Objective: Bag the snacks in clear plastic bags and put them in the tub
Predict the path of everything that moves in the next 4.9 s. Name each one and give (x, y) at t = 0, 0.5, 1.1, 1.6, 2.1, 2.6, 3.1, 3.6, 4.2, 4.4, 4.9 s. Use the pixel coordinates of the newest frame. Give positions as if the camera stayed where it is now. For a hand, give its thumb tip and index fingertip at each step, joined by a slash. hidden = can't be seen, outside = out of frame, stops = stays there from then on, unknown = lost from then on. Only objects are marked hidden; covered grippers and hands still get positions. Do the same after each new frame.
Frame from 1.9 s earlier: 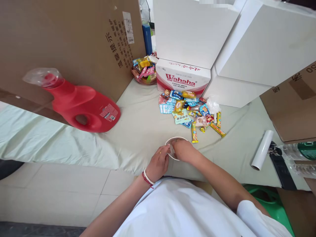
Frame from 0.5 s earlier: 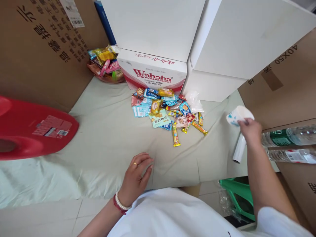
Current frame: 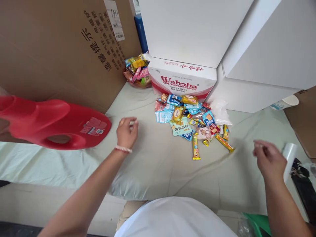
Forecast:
translucent pink plastic tub: (138, 75) (134, 81) (159, 149) (187, 109) (242, 159) (275, 176) (279, 128) (287, 117) stops
clear plastic bag: hidden hidden hidden hidden hidden hidden hidden hidden (232, 151) (205, 171) (207, 170)
pink wafer packet: hidden (141, 79) (163, 141) (170, 138) (176, 135) (183, 132) stops
pink wafer packet: hidden hidden (150, 143) (153, 136) (156, 129) stops
yellow wrapped cake: hidden hidden hidden hidden hidden (180, 154) (175, 149) (163, 141) stops
left hand: (137, 121)/(137, 119) (144, 95)/(140, 96) (150, 174)/(149, 173) (169, 118)/(174, 119) (195, 149)/(207, 156) (215, 163)/(224, 163) (186, 172)/(190, 162) (176, 158)/(178, 153) (173, 180)/(175, 179) (199, 177)/(195, 172) (185, 176)/(180, 171)

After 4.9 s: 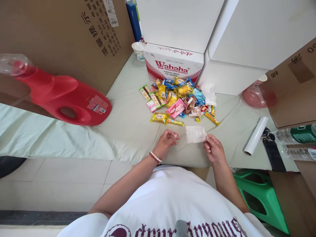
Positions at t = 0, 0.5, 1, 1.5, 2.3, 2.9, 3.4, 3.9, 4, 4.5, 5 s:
clear plastic bag: (196, 134) (186, 138) (186, 141) (186, 139) (193, 142) (199, 141) (186, 146) (178, 142) (176, 143) (175, 141) (187, 142)
left hand: (178, 135)/(174, 136) (188, 141)/(181, 145) (180, 139)/(177, 140) (180, 140)/(176, 143) (185, 141)/(181, 129) (192, 137)/(187, 139) (179, 141)/(178, 143) (159, 133)/(158, 136) (156, 132)/(155, 135) (153, 130)/(152, 133) (168, 148)/(170, 137)
right hand: (206, 137)/(207, 138) (194, 143)/(197, 137) (191, 141)/(192, 142) (198, 136)/(198, 137) (208, 135)/(209, 139) (220, 141)/(210, 141) (194, 141)/(196, 144) (198, 139)/(201, 143) (196, 137)/(200, 140) (192, 142)/(194, 139) (204, 149)/(205, 142)

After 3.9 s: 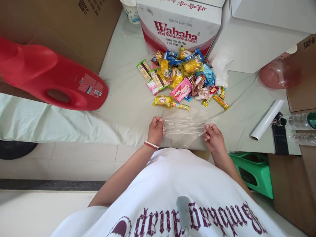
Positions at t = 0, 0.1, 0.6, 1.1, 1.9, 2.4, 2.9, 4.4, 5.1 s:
clear plastic bag: (184, 128) (182, 128) (181, 126) (193, 127) (189, 130) (191, 136) (188, 138) (194, 134) (189, 129)
pink wafer packet: (181, 90) (181, 90) (181, 90) (181, 90) (189, 90) (185, 127) (185, 130) (185, 130) (189, 131)
pink wafer packet: (154, 86) (154, 86) (154, 86) (154, 86) (154, 86) (154, 86) (150, 86) (189, 130) (190, 128)
left hand: (164, 117)/(162, 121) (161, 117)/(159, 120) (157, 115)/(156, 117) (173, 133)/(175, 122) (171, 144)/(172, 124) (171, 134)/(173, 123) (174, 139)/(168, 121) (175, 146)/(174, 147) (179, 148)/(182, 145)
right hand: (206, 125)/(208, 128) (204, 123)/(207, 125) (199, 127)/(200, 124) (211, 134)/(212, 127) (193, 96)/(195, 95) (177, 119)/(180, 119) (151, 91)/(149, 78) (204, 146)/(200, 145) (202, 127)/(202, 129)

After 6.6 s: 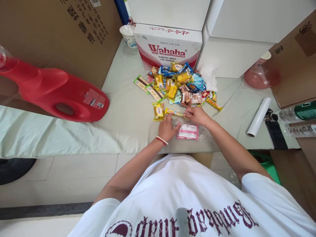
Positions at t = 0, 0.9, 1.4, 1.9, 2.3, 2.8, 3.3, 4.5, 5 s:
clear plastic bag: (188, 131) (189, 130) (185, 130) (184, 128) (184, 127) (182, 126) (183, 127) (187, 130) (187, 125)
pink wafer packet: (188, 134) (185, 132) (184, 132) (184, 131) (183, 130) (183, 129) (182, 129) (185, 132) (187, 126)
pink wafer packet: (188, 130) (185, 128) (184, 128) (184, 127) (183, 126) (183, 126) (182, 126) (185, 129) (188, 123)
left hand: (180, 123)/(175, 117) (175, 128)/(174, 127) (168, 132)/(162, 118) (168, 120)/(168, 119) (173, 122)/(172, 119) (167, 122)/(166, 113) (168, 122)/(167, 124) (183, 128)/(176, 124) (193, 135)/(192, 129)
right hand: (185, 115)/(185, 117) (188, 136)/(180, 133) (187, 136)/(179, 133) (188, 138)/(176, 134) (185, 137)/(179, 130) (183, 136)/(175, 129) (183, 135)/(178, 124) (199, 131)/(198, 130) (191, 127)/(188, 127)

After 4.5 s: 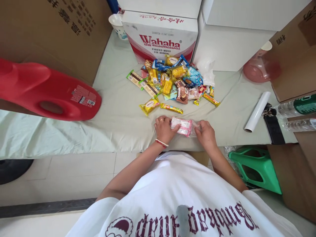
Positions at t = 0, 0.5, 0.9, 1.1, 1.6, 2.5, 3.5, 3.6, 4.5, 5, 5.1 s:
clear plastic bag: (183, 127) (183, 122) (247, 93) (250, 83) (254, 68) stops
pink wafer packet: (181, 129) (183, 124) (247, 95) hidden hidden hidden hidden hidden hidden hidden hidden
pink wafer packet: (181, 126) (183, 120) (247, 92) hidden hidden hidden hidden hidden hidden hidden hidden
clear plastic bag: hidden hidden hidden hidden hidden (190, 109) (185, 127) (183, 128) (178, 124) (174, 125) (175, 126)
left hand: (179, 125)/(172, 121) (189, 133)/(187, 126) (159, 131)/(158, 125) unknown
right hand: (195, 127)/(194, 127) (186, 125)/(184, 124) (250, 95)/(256, 94) unknown

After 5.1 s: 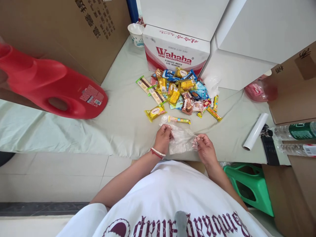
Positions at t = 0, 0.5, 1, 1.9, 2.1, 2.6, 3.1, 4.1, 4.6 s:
clear plastic bag: (180, 137) (178, 141) (184, 138) (204, 158) (205, 161) (222, 161) (213, 157) (179, 134) (186, 137)
brown snack packet: (188, 105) (188, 105) (188, 105) (190, 103) (194, 101) (228, 97) (229, 91) (184, 159) (215, 141)
left hand: (173, 125)/(172, 131) (170, 134)/(166, 133) (172, 132)/(169, 135) (194, 144)/(186, 148) (192, 139)/(184, 153) (188, 140)/(183, 143) (222, 150)/(212, 152) (170, 121)/(164, 124) (166, 132)/(163, 130)
right hand: (196, 138)/(197, 140) (186, 132)/(187, 136) (202, 132)/(201, 135) (189, 107)/(193, 101) (193, 105)/(198, 98) (226, 97)/(231, 91) (224, 96)/(234, 87) (188, 160)/(183, 162) (216, 140)/(207, 138)

